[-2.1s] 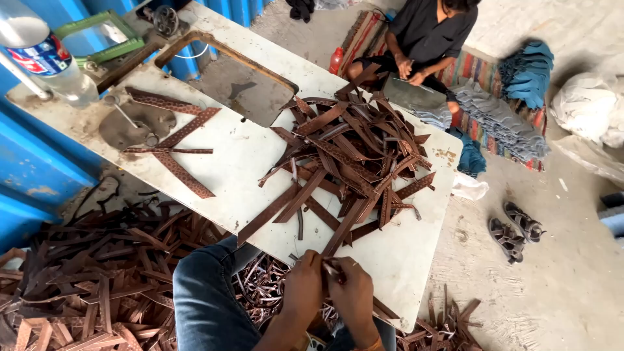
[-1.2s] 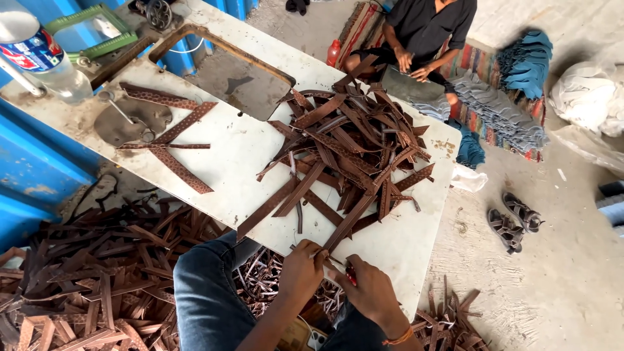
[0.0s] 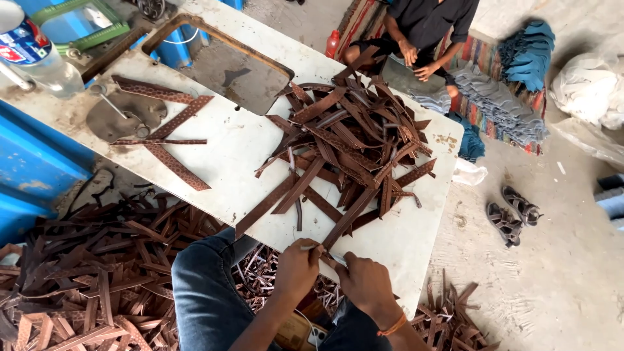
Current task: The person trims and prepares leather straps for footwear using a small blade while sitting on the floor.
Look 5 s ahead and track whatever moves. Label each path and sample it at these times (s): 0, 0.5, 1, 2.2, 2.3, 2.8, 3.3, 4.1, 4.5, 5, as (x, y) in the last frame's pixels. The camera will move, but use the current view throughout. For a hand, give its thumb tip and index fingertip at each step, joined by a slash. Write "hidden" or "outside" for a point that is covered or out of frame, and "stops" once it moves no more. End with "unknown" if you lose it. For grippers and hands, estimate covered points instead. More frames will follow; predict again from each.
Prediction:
left hand: (320, 247)/(317, 253) (322, 260)/(319, 255) (318, 247)/(318, 250) (312, 251)/(310, 251) (311, 249)/(311, 250) (313, 250)/(310, 252) (306, 248)/(306, 252) (303, 247)/(304, 253) (301, 247)/(303, 253) (288, 250)/(296, 255)
right hand: (337, 265)/(348, 270) (333, 260)/(348, 265) (335, 266)/(350, 268) (331, 265)/(345, 272) (333, 267)/(344, 270) (329, 266)/(342, 267) (325, 263)/(341, 269) (324, 265)/(337, 265) (322, 261)/(341, 268) (321, 275)/(339, 257)

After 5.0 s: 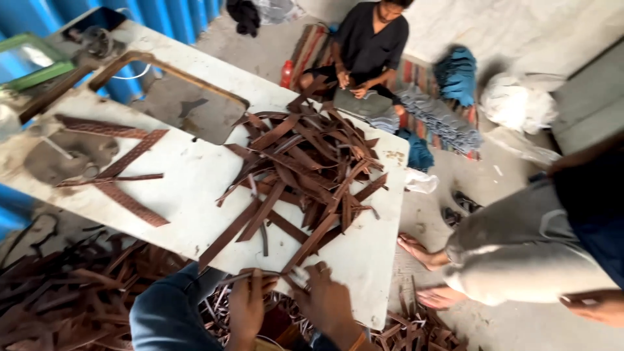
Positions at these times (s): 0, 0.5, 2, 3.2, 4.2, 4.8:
small metal thread snips: (299, 279) (180, 329) (329, 290) (312, 269) (308, 276) (303, 271)
brown V-shaped leather sandal strap: (250, 212) (250, 212) (304, 274) (286, 255) (293, 261) (295, 257)
left hand: (257, 271)/(266, 276) (214, 320)/(221, 317) (284, 295)/(291, 268) (292, 268)/(287, 254) (289, 280)/(289, 267) (292, 283)/(290, 266)
right hand: (292, 292)/(309, 272) (168, 342)/(174, 297) (314, 286)/(308, 283) (309, 273)/(312, 262) (307, 279)/(318, 281) (306, 279)/(314, 277)

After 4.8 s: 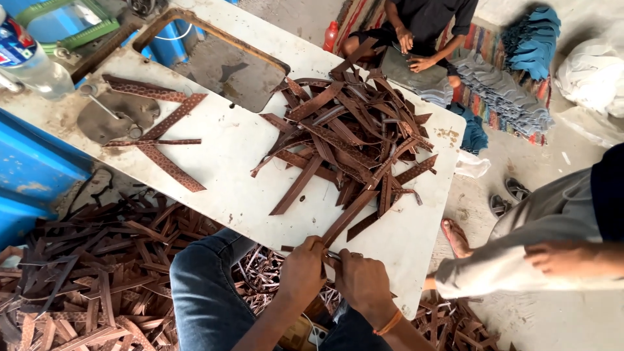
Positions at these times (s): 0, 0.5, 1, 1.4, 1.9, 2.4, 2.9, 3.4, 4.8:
left hand: (321, 266)/(320, 250) (319, 250)/(320, 246) (316, 251)/(317, 248) (315, 252)/(317, 246) (314, 251)/(314, 248) (309, 244)/(310, 246) (311, 253)/(312, 248) (313, 251)/(313, 248) (312, 248)/(307, 249)
right hand: (336, 264)/(345, 263) (338, 263)/(349, 268) (332, 259)/(342, 263) (333, 261)/(346, 264) (332, 266)/(345, 269) (331, 263)/(341, 267) (328, 261)/(341, 262) (326, 259)/(336, 260) (322, 261)/(333, 265)

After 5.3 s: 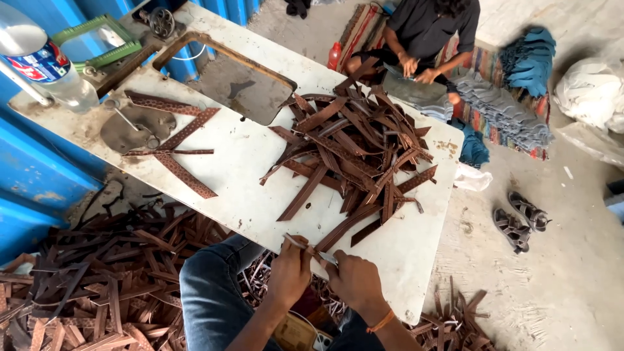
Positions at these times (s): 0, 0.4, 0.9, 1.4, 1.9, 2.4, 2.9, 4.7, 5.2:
small metal thread snips: (329, 258) (325, 257) (325, 257) (323, 255) (322, 259) (322, 258) (323, 269) (398, 205) (410, 212)
brown V-shaped leather sandal strap: (319, 250) (317, 249) (318, 249) (318, 248) (318, 250) (318, 250) (314, 254) hidden (105, 313)
brown leather sandal strap with thin toe strip: (370, 229) (370, 229) (370, 229) (370, 229) (370, 229) (370, 229) (370, 229) (381, 211) (381, 212)
left hand: (309, 252)/(305, 248) (307, 252)/(305, 255) (307, 252)/(305, 253) (300, 253)/(303, 253) (309, 248)/(303, 254) (306, 248)/(301, 254) (294, 248)/(294, 248) unknown
right hand: (326, 265)/(338, 266) (320, 260)/(336, 265) (319, 261)/(337, 266) (320, 258)/(331, 263) (320, 265)/(332, 264) (319, 263)/(333, 263) (319, 276)/(333, 262) (393, 208)/(403, 197) (403, 208)/(413, 200)

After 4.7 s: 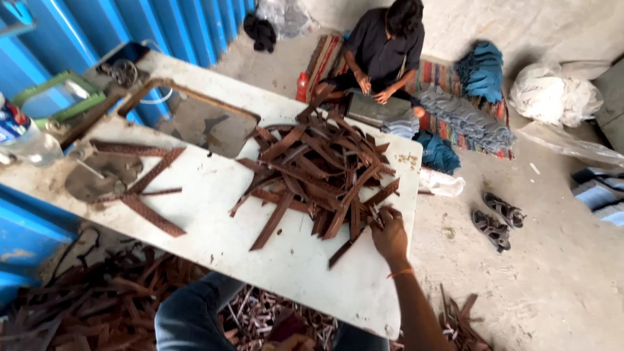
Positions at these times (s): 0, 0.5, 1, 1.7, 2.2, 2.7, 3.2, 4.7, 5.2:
small metal thread snips: (376, 216) (387, 222) (377, 295) (336, 311) (332, 311) (323, 295) (359, 303) (341, 285) (329, 278)
brown leather sandal strap with thin toe strip: (359, 224) (358, 225) (354, 289) (308, 277) (308, 299) (305, 297) (307, 274) (309, 267) (311, 265)
right hand: (372, 220)/(380, 209) (379, 219)/(388, 211) (360, 293)/(355, 296) (333, 307)/(336, 291) (326, 308)/(329, 291) (322, 300)/(322, 288) (353, 308)/(351, 289) (334, 275)/(334, 287) (324, 281)/(340, 286)

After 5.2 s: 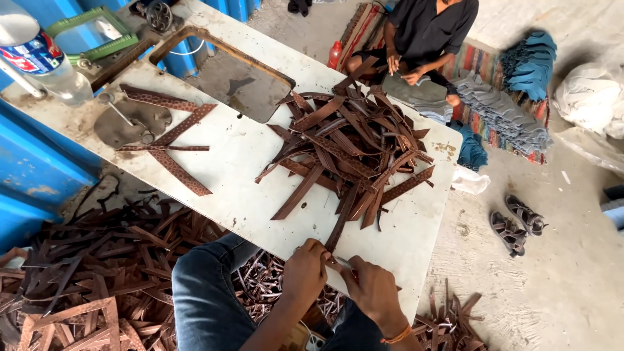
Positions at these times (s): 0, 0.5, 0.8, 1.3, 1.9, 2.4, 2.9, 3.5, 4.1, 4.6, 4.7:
small metal thread snips: (344, 264) (340, 260) (339, 263) (340, 262) (340, 265) (338, 263) (337, 260) (335, 260) (331, 259) stops
right hand: (339, 266)/(354, 273) (339, 263)/(352, 269) (338, 264)/(347, 272) (340, 267)/(351, 267) (342, 271)/(352, 270) (339, 268)/(351, 273) (333, 264)/(347, 267) (333, 265)/(349, 269) (328, 262)/(341, 263) stops

